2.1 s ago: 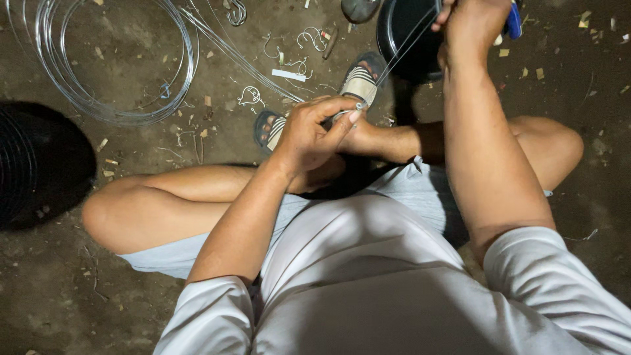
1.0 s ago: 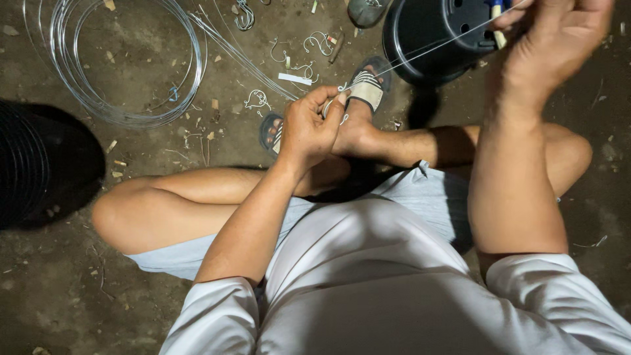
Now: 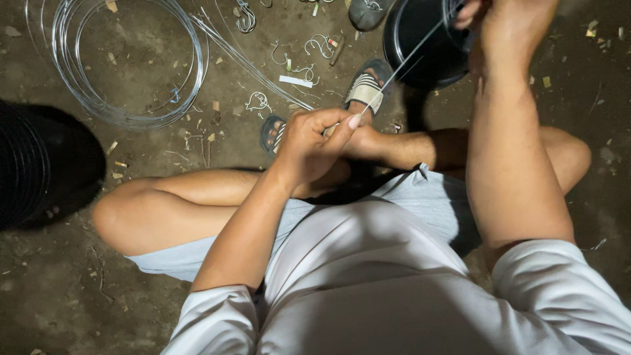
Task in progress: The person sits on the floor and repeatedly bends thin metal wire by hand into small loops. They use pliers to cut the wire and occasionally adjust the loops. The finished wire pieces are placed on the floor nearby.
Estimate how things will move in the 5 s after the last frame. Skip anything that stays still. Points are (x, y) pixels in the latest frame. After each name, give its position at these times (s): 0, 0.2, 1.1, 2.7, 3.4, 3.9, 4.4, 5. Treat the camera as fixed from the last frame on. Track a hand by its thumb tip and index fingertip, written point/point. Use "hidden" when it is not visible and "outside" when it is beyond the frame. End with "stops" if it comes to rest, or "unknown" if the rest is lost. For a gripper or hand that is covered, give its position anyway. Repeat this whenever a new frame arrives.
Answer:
wire hanger with hook: (406, 59) (357, 58) (364, 81) (416, 84) (425, 79) (413, 71) (406, 68) (422, 55)
left hand: (357, 122)/(359, 118) (344, 133)/(344, 128) (340, 160)/(333, 155) (314, 151)/(313, 148) (331, 157)/(328, 155) (335, 147)/(339, 145) (328, 129)/(331, 127) (344, 89)/(342, 87)

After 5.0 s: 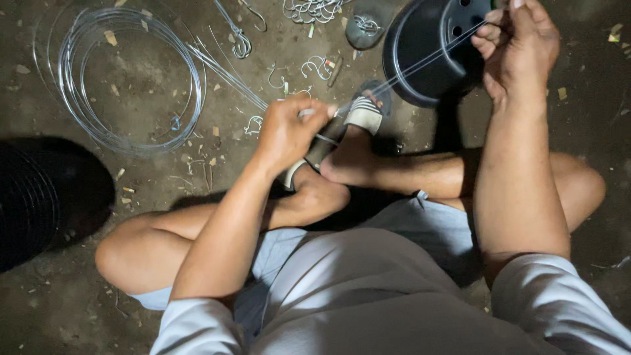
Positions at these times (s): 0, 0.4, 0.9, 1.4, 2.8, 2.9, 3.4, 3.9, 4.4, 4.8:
wire hanger with hook: (409, 72) outside hidden hidden hidden hidden hidden hidden hidden hidden
bundle of cut wires: (237, 83) (237, 83) (237, 83) (257, 63) (278, 115) (275, 114) (287, 112) (293, 99) (277, 101) (261, 94)
pair of thin wire strands: hidden hidden hidden hidden hidden hidden hidden hidden (321, 100) (433, 52)
left hand: (329, 114)/(328, 110) outside outside (293, 79)/(291, 79) (306, 100)/(306, 96) (309, 101)/(306, 94) (316, 105)/(306, 92) (322, 105)/(316, 91) (296, 99)/(297, 93) (277, 93)/(280, 93)
right hand: outside (473, 19)/(467, 13) (403, 51)/(398, 47) (351, 104)/(347, 95) (346, 119)/(345, 118) (345, 121)/(343, 118) (350, 116)/(347, 119) (345, 121)/(344, 122) (357, 123)/(355, 123) (514, 109)/(510, 108)

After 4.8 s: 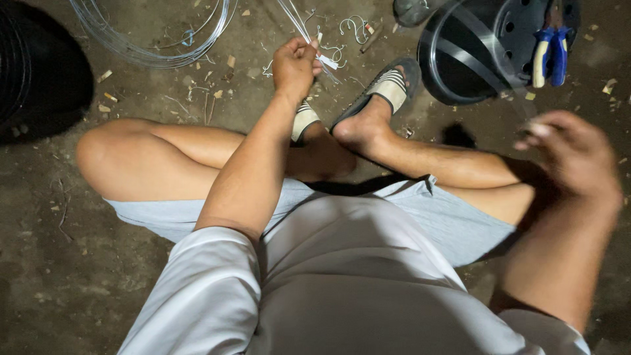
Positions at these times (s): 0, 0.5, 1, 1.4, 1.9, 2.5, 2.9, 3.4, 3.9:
bundle of cut wires: (304, 35) (347, 77) (323, 63) stops
pair of thin wire strands: (483, 54) (474, 60) (370, 85) (372, 85) (376, 91) (371, 89) (398, 85) (404, 75) (389, 70)
left hand: (316, 43)/(317, 43) (363, 99)/(362, 102) (390, 92)/(396, 96) (377, 75)/(381, 81) (365, 73)/(372, 78) (376, 83)/(382, 89) (360, 107)/(372, 97) (265, 75)/(258, 71) (278, 74)/(269, 74)
right hand: (537, 132)/(532, 130) (505, 133)/(505, 134) (414, 132)/(411, 135) (411, 130)/(408, 132) (421, 130)/(415, 133) (404, 133)/(398, 137) (410, 113)/(405, 118) (412, 109)/(405, 114) (407, 111)/(401, 116)

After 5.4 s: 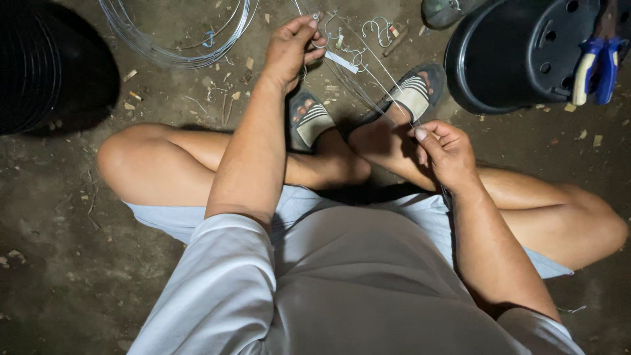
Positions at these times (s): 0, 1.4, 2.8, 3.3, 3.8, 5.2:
pair of thin wire strands: (383, 77) (377, 81) (378, 78) (402, 62) (408, 84) (471, 83)
small wire hook: (318, 35) (310, 27) (310, 24) (360, 43) hidden (395, 116)
left hand: (313, 24)/(318, 18) (306, 19)/(308, 11) (306, 16)/(311, 11) (360, 41)/(359, 34) (396, 96)/(400, 84) (401, 122)/(401, 111)
right hand: (419, 132)/(412, 137) (417, 139)/(410, 143) (420, 138)/(413, 141) (412, 113)/(408, 114) (416, 71)/(412, 77) (553, 31)/(540, 46)

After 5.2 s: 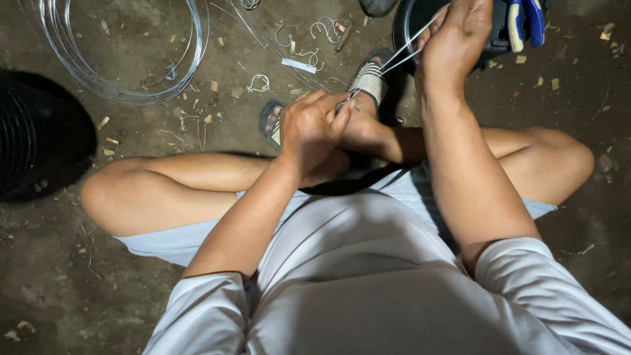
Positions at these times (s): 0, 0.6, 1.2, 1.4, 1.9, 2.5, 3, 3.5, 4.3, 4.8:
bundle of cut wires: (276, 54) (276, 54) (276, 54) (276, 54) (276, 54) (276, 54) (276, 54) (276, 54) (302, 74) (297, 102)
pair of thin wire strands: (402, 54) (408, 61) (411, 65) (412, 66) (424, 49) outside outside hidden hidden hidden
small wire hook: (344, 103) (351, 105) (355, 110) (359, 114) (339, 106) outside hidden hidden hidden hidden
left hand: (349, 106)/(346, 97) (352, 109)/(353, 102) (360, 113)/(361, 108) (363, 115)/(363, 111) (360, 109)/(359, 95) outside outside unknown
right hand: outside/(454, 5) outside/(460, 11) (468, 1)/(461, 14) (469, 1)/(459, 20) (475, 1)/(457, 10) outside (394, 58)/(391, 46) (372, 83)/(367, 75) (362, 86)/(353, 92) (375, 120)/(367, 117)

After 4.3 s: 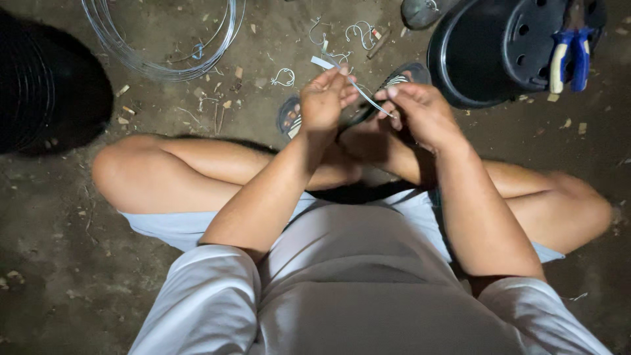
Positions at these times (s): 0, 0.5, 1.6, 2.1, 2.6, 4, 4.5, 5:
bundle of cut wires: (340, 73) (340, 78) (316, 53) (280, 41) (334, 76) (327, 70) stops
pair of thin wire strands: hidden hidden (408, 99) (410, 104) (619, 75) (368, 94) (418, 90) (401, 94)
left hand: (343, 72)/(347, 70) (336, 73)/(339, 69) (294, 45)/(298, 43) (243, 29)/(250, 25) (317, 65)/(322, 63) (372, 87)/(385, 90) (271, 71)/(266, 67) (269, 73)/(268, 72)
right hand: (390, 95)/(379, 99) (396, 130)/(389, 125) (463, 154)/(457, 155) (494, 161)/(484, 161) (596, 164)/(586, 169) (392, 140)/(383, 134) (422, 116)/(410, 113) (407, 124)/(395, 122)

